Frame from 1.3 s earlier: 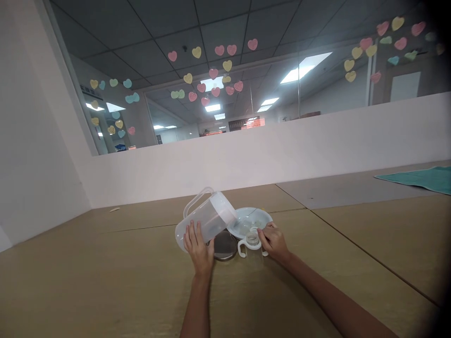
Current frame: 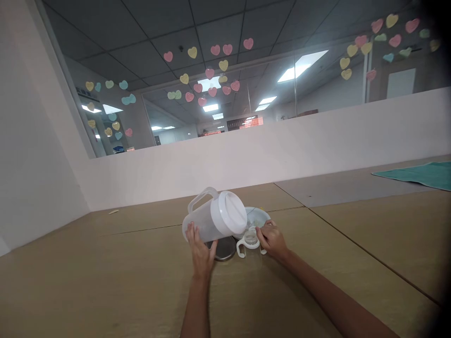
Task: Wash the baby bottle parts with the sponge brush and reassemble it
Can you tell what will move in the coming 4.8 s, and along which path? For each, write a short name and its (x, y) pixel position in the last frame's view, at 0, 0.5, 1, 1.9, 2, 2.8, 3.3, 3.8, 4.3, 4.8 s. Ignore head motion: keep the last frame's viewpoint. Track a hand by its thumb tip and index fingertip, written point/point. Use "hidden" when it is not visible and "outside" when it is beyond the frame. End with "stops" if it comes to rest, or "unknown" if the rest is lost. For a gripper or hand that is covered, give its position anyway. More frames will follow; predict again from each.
clear plastic pitcher with white lid: (214, 217) (213, 218) (185, 219) (183, 228) stops
yellow sponge brush with green handle: hidden hidden hidden hidden hidden hidden (266, 202) (248, 225) (251, 227) (251, 223)
clear nipple with weighted straw: hidden hidden hidden hidden hidden (240, 228) (225, 230) (220, 231) (221, 232) (218, 230)
left hand: (214, 237)/(199, 226) (216, 236)/(199, 226) (202, 232)/(173, 233) (214, 229)/(201, 222) (227, 227)/(224, 218) (243, 229)/(241, 227) (231, 229)/(228, 222) (225, 225)/(218, 219) (225, 226)/(220, 220) (221, 225)/(212, 218)
right hand: (257, 229)/(262, 241) (258, 228)/(263, 240) (260, 226)/(264, 238) (269, 228)/(270, 231) (270, 228)/(270, 231) (274, 226)/(272, 228) (278, 212)/(275, 215) (261, 217)/(271, 229) (262, 217)/(273, 230) (265, 215)/(272, 227)

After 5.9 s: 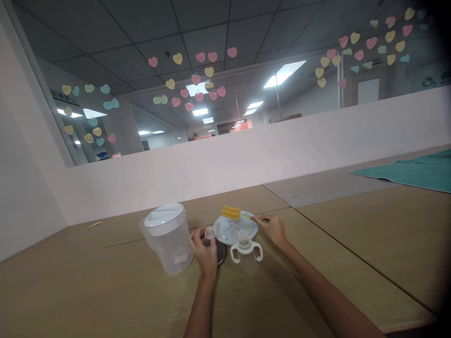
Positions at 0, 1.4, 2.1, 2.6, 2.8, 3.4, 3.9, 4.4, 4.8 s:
yellow sponge brush with green handle: (240, 214) (245, 214) (246, 216) (246, 216) (247, 216) (248, 220) (244, 230) (244, 228) (242, 215)
clear nipple with weighted straw: (209, 234) (213, 242) (206, 233) (211, 240) (210, 239) (210, 238) (205, 243) stops
clear bottle cap: (231, 231) (231, 231) (231, 231) (231, 231) (231, 231) (231, 231) (230, 234) (230, 238) (219, 231)
left hand: (211, 233)/(201, 226) (207, 239)/(203, 231) (203, 233)/(198, 229) (214, 242)/(213, 235) (212, 240)/(211, 235) (211, 240)/(210, 237) (229, 241)/(231, 236) (232, 243)/(228, 233) (222, 235)/(217, 226)

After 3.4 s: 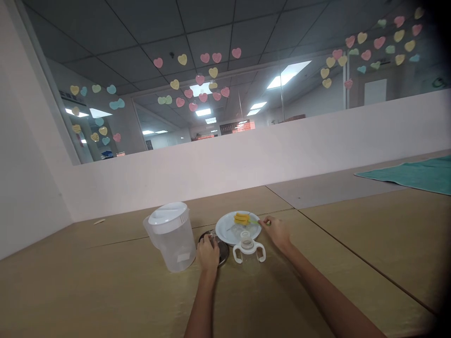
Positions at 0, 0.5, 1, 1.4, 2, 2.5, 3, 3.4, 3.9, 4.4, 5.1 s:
yellow sponge brush with green handle: (251, 221) (246, 230) (246, 228) (245, 215) (245, 225) (255, 222) (249, 223) (250, 219) (253, 217) (248, 223) (255, 228)
clear bottle cap: (234, 231) (233, 234) (232, 238) (221, 231) (227, 213) (210, 234) (214, 242) (212, 240) stops
left hand: (213, 239)/(213, 237) (231, 240)/(234, 235) (234, 243)/(231, 232) (224, 235)/(219, 226) (231, 208)/(236, 209) (211, 238)/(211, 225) (214, 249)/(214, 233) (229, 233)/(235, 228) (239, 227)/(242, 228) (211, 241)/(211, 243) (214, 250)/(220, 244)
right hand: (260, 220)/(265, 224) (255, 225)/(260, 229) (257, 224)/(261, 228) (262, 214)/(266, 225) (266, 221)/(270, 232) (272, 224)/(273, 229) (267, 222)/(269, 229) (268, 220)/(268, 228) (271, 220)/(270, 228) (268, 222)/(270, 231) (268, 219)/(274, 229)

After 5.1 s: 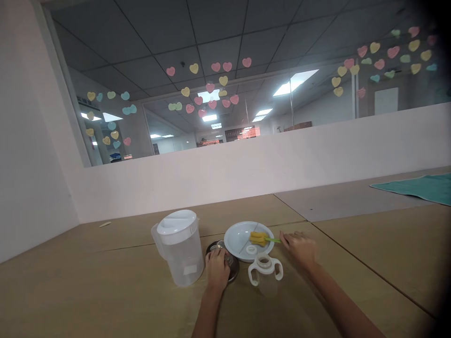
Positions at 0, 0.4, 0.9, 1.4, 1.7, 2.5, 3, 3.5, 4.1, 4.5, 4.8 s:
yellow sponge brush with green handle: (268, 240) (258, 249) (256, 247) (253, 241) (256, 240) (256, 240) (257, 233) (256, 234) stops
white screw collar ring: (252, 250) (252, 250) (241, 249) (243, 252) (239, 250) (231, 264) stops
left hand: (223, 262)/(229, 256) (221, 257)/(226, 250) (236, 253)/(238, 240) (243, 255)/(244, 249) (242, 256)/(240, 252) (232, 265)/(232, 258) (230, 252)/(228, 272) (230, 250)/(215, 260) (231, 276)/(219, 272) (230, 285)/(221, 275) (228, 284)/(219, 272)
right hand: (282, 231)/(289, 243) (269, 238)/(281, 247) (270, 237)/(280, 251) (272, 232)/(280, 252) (276, 232)/(282, 252) (278, 233)/(282, 251) (279, 232)/(281, 248) stops

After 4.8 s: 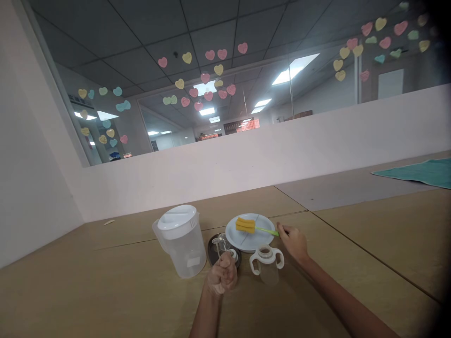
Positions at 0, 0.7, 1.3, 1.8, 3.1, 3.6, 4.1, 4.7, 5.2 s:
baby bottle with white handles: (267, 262) (267, 262) (267, 262) (267, 262) (267, 262) (267, 262) (266, 264) (229, 244) (224, 242)
yellow sponge brush with green handle: (255, 228) (312, 202) (324, 218) (302, 209) (300, 204) (301, 205) (291, 203) (259, 231) (254, 236)
left hand: (230, 275)/(221, 264) (232, 247)/(222, 254) (243, 268)/(230, 265) (222, 240)/(220, 255) (222, 241)/(222, 251) (246, 248)/(246, 245) (277, 280)/(266, 257) (239, 244)/(225, 235) (227, 246)/(230, 238)
right hand: (278, 223)/(281, 238) (297, 215)/(304, 233) (295, 224)/(303, 246) (288, 224)/(282, 227) (289, 219)/(284, 223) (289, 218)/(287, 224) (287, 219)/(288, 226) (270, 228)/(274, 238) (268, 229)/(274, 236)

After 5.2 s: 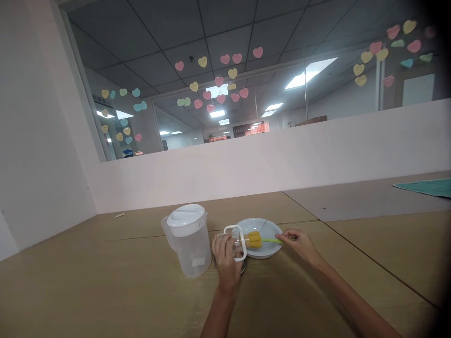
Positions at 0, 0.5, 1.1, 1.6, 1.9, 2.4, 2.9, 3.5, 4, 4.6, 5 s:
baby bottle with white handles: (232, 243) (233, 242) (244, 248) (273, 272) (267, 266) stops
yellow sponge brush with green handle: (262, 240) (263, 239) (287, 230) (289, 251) (295, 258) stops
clear nipple with weighted straw: (221, 248) (221, 248) (221, 248) (221, 248) (221, 248) (220, 244) (223, 240) (246, 235) (251, 245) (249, 242) (248, 241)
thin wire straw brush: (262, 226) (262, 226) (262, 226) (262, 226) (262, 226) (259, 232) (256, 211) (263, 181) (253, 215) (251, 220) (249, 217)
left hand: (233, 248)/(237, 240) (232, 248)/(240, 236) (251, 252)/(239, 240) (286, 286)/(271, 260) (256, 265)/(247, 247) (228, 253)/(228, 254) (225, 250)/(226, 247) (246, 235)/(250, 236) (251, 243)/(255, 250) (251, 242)/(253, 249) (251, 241)/(254, 246)
right hand: (276, 235)/(283, 243) (278, 233)/(282, 241) (296, 238)/(295, 240) (292, 251)/(295, 255) (288, 226)/(290, 233) (259, 241)/(254, 244) (263, 218)/(253, 216) (262, 207)/(256, 210) (249, 230)/(245, 232) (249, 229)/(247, 231) (250, 227)/(249, 228)

